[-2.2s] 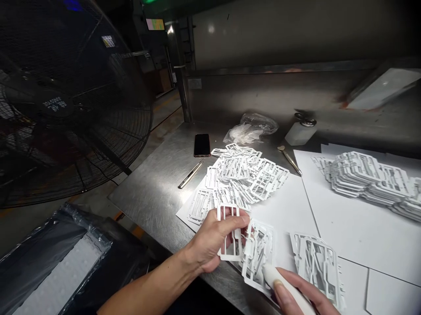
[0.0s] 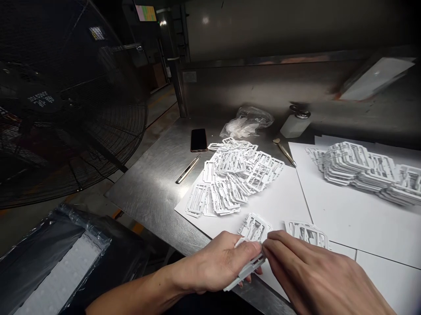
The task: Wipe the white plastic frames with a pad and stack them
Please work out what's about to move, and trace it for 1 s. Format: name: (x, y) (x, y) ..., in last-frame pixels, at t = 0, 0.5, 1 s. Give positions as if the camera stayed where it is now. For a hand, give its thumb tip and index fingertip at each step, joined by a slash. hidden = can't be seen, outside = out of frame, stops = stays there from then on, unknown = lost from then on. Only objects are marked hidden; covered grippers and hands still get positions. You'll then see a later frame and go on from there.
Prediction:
bunch of white plastic frames: (243, 265) (236, 257) (237, 261)
left hand: (259, 240)/(263, 271) (236, 223)/(260, 242) (241, 226)/(262, 253)

